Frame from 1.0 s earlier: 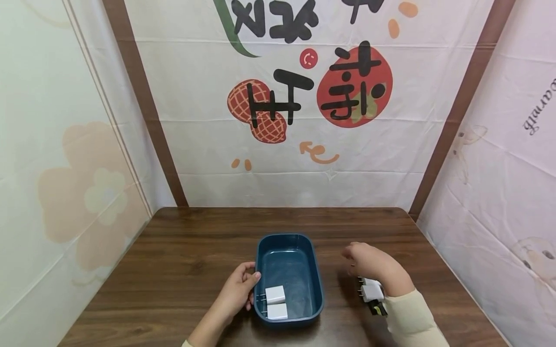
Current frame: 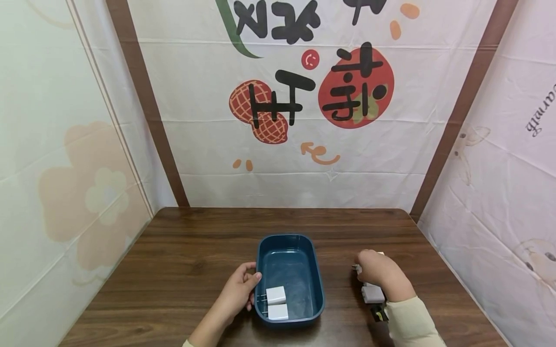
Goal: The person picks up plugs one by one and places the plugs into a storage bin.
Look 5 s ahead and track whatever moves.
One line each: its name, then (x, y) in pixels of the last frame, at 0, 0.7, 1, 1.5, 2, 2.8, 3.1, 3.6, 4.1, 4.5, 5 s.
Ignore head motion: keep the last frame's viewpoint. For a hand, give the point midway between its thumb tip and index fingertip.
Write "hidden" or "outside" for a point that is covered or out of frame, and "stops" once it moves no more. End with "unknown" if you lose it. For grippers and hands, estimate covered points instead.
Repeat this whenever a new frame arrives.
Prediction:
white plug adapter: (359, 269) (359, 268) (359, 268) (359, 267) (358, 267) (358, 265) (357, 263) (350, 257) (342, 253) (338, 254) (337, 254)
right hand: (349, 273) (347, 267) (347, 267) (346, 267) (345, 267) (346, 266) (344, 263) (337, 255) (329, 254) (326, 254) (324, 255)

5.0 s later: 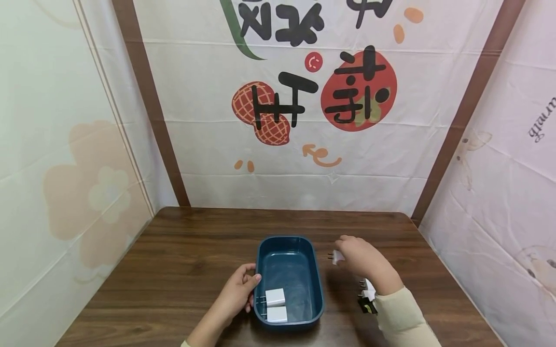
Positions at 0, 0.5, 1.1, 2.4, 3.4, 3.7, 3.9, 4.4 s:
white plug adapter: (338, 256) (331, 259) (324, 261) (309, 267) (291, 272) stops
right hand: (325, 257) (318, 259) (310, 261) (294, 266) (277, 271) stops

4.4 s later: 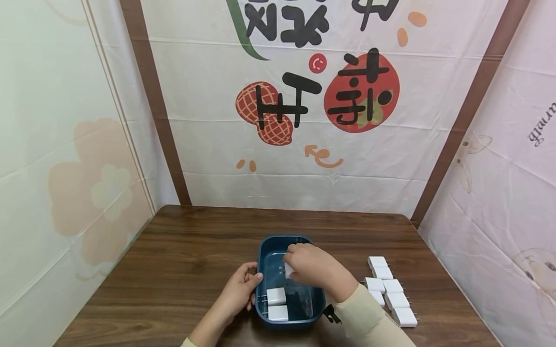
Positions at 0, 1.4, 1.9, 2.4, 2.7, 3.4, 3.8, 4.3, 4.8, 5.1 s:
white plug adapter: (289, 270) (272, 270) (272, 275) (272, 280) (271, 281) (272, 283) (272, 282) (276, 282) stops
right hand: (275, 269) (259, 272) (258, 277) (260, 282) (258, 283) (258, 285) (258, 285) (259, 280) (260, 268) (266, 265)

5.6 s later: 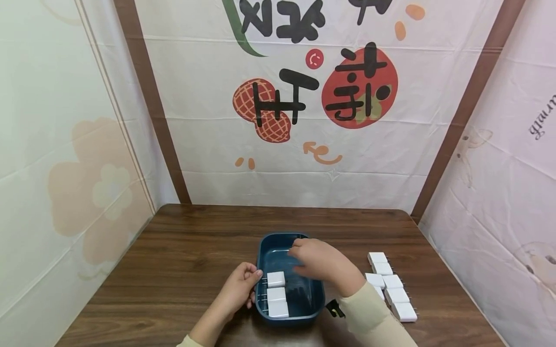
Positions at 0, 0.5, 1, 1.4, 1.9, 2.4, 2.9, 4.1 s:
right hand: (279, 263) (298, 263) (320, 270) (332, 271) (344, 275) (350, 276) stops

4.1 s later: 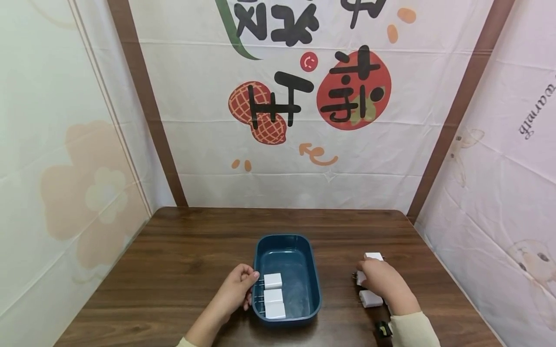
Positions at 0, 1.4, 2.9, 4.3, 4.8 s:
white plug adapter: (361, 278) (355, 266) (328, 250) (308, 249) (295, 249)
right hand: (350, 276) (342, 265) (313, 250) (293, 248) (280, 248)

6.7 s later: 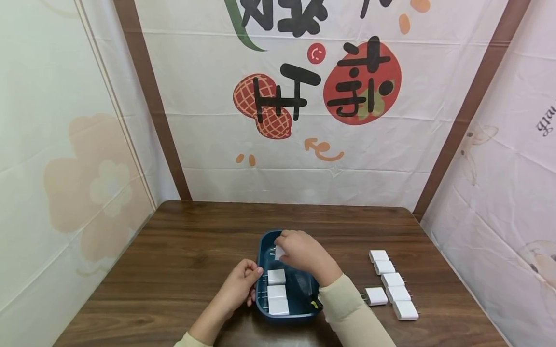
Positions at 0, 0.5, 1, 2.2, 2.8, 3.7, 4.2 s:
white plug adapter: (280, 253) (276, 257) (275, 260) (272, 264) stops
right hand: (266, 252) (262, 256) (261, 259) stops

